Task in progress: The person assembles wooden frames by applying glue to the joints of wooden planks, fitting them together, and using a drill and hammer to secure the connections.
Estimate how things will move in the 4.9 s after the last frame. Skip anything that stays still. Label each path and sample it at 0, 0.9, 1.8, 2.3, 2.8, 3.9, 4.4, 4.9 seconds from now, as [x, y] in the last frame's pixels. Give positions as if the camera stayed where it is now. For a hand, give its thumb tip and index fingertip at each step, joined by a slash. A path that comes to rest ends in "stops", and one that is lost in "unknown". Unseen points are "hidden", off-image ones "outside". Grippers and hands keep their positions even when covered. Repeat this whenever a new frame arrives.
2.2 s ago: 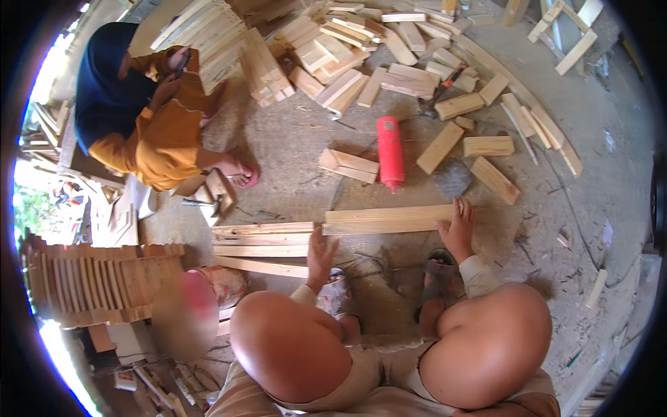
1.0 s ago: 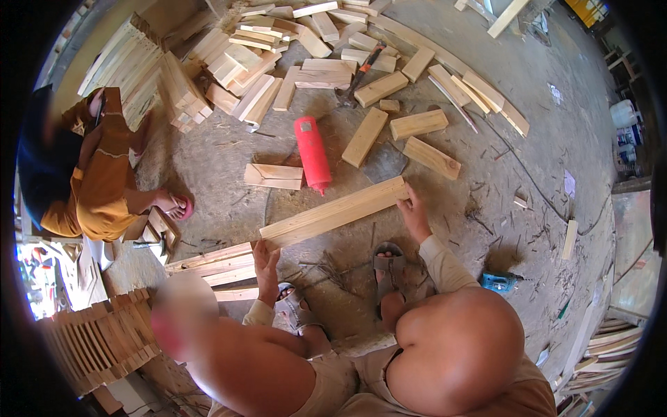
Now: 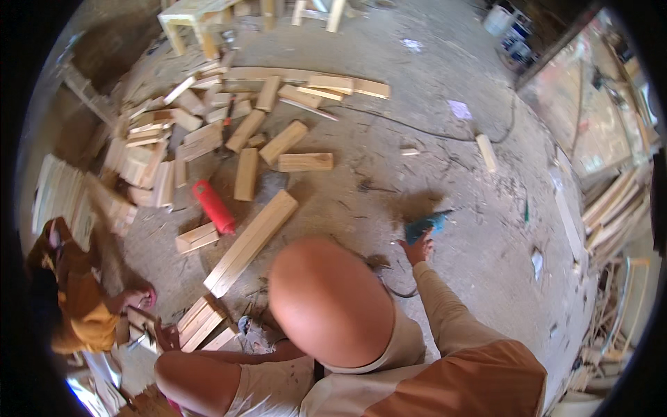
blue electric drill: [423, 226] [445, 153] [264, 183] [271, 178] [268, 182] [279, 182] stops
left hand: [174, 329]/[159, 316] [152, 236]/[145, 196] [281, 238]/[259, 218] [277, 239]/[261, 222] stops
right hand: [401, 243]/[436, 228] [447, 150]/[459, 126] [311, 176]/[300, 160] [310, 179]/[301, 163] [309, 180]/[300, 165] [322, 175]/[304, 158] stops

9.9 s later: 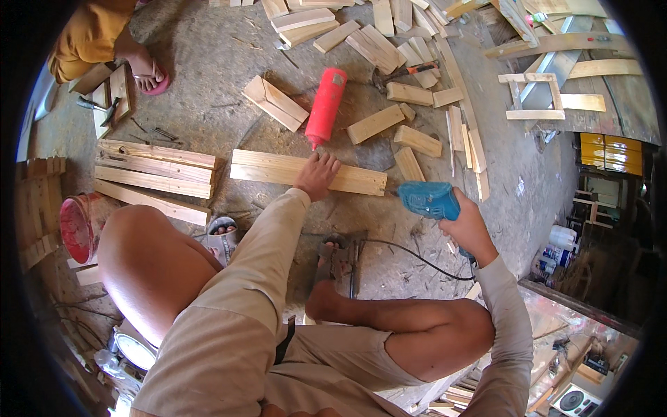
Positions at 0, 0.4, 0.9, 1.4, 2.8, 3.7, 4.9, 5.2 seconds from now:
blue electric drill: [430, 200] [433, 200] [435, 205] [437, 201] [426, 200] [320, 160] [290, 160] [285, 160]
right hand: [444, 222]/[446, 194] [446, 220]/[446, 198] [445, 226]/[445, 205] [448, 224]/[447, 200] [439, 222]/[439, 197] [345, 187]/[342, 137] [317, 177]/[302, 137] [315, 174]/[300, 136]

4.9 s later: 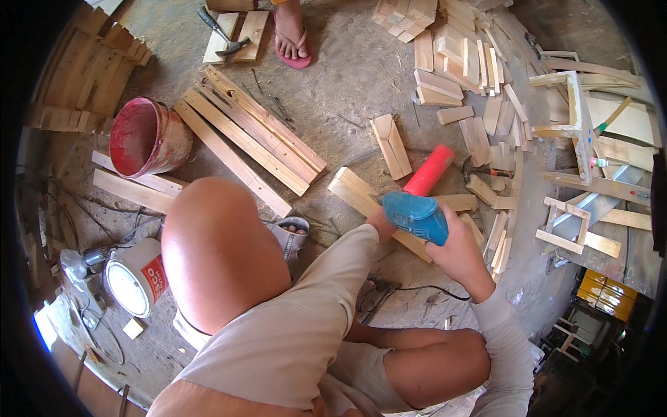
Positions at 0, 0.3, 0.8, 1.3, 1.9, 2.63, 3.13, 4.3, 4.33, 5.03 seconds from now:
blue electric drill: [417, 217] [412, 214] [412, 212] [410, 213] [421, 230] [416, 231] [415, 230] [390, 225] [388, 224] [396, 216]
right hand: [432, 241]/[435, 205] [432, 238]/[431, 202] [432, 236]/[429, 201] [432, 235]/[428, 201] [438, 256]/[437, 217] [432, 255]/[431, 217] [431, 253]/[431, 215] [413, 254]/[411, 213] [411, 253]/[409, 213] [404, 248]/[422, 211]

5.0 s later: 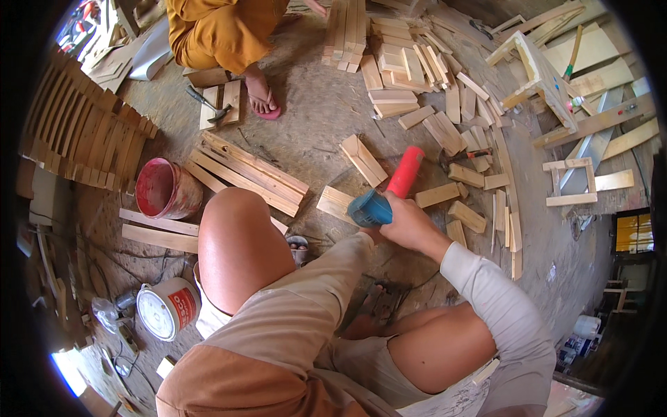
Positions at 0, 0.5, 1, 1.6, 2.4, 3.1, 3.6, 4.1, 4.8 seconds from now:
blue electric drill: [370, 210] [446, 214] [561, 296] [500, 328] [431, 349] stops
black-handled steel hammer: [395, 306] [395, 306] [395, 306] [395, 306] [395, 306] [395, 306] [396, 302] [396, 299] [417, 301]
bunch of nails: hidden hidden hidden hidden hidden hidden [347, 246] [373, 236] [428, 239]
left hand: [389, 225]/[396, 209] [384, 230]/[393, 208] [451, 191]/[448, 178] [504, 195]/[507, 180] [332, 254]/[319, 256] [342, 257]/[333, 255] [353, 241]/[353, 242] [378, 239]/[375, 240] [431, 243]/[430, 239]
right hand: [377, 230]/[387, 197] [449, 242]/[457, 218] [549, 327]/[561, 305] [438, 341]/[461, 328] [402, 370]/[414, 364] [392, 347]/[398, 345] [385, 314]/[389, 315] [382, 313]/[392, 310] [391, 316]/[391, 315]

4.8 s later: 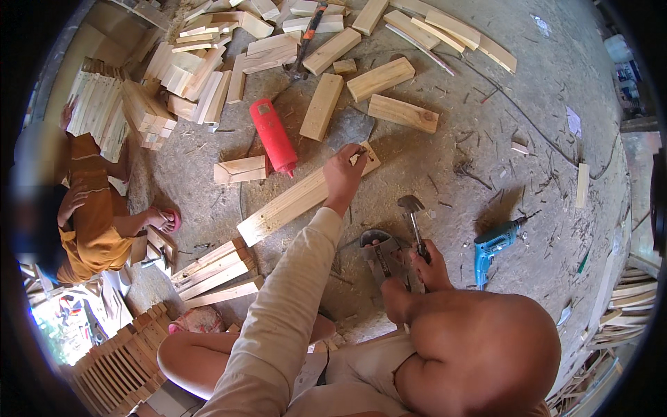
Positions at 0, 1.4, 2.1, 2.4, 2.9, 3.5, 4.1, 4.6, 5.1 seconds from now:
bunch of nails: [357, 154] [339, 159] [353, 160] [332, 170] [356, 141] [366, 145] hidden hidden hidden
left hand: [365, 154]/[361, 151] [340, 155]/[344, 160] [363, 166]/[362, 161] [344, 168]/[338, 149] [362, 136]/[359, 140] [367, 142]/[366, 142] [353, 153]/[343, 150] [332, 250]/[325, 250] [340, 185]/[339, 185]
right hand: [412, 254]/[415, 249] [409, 241]/[414, 235] stops

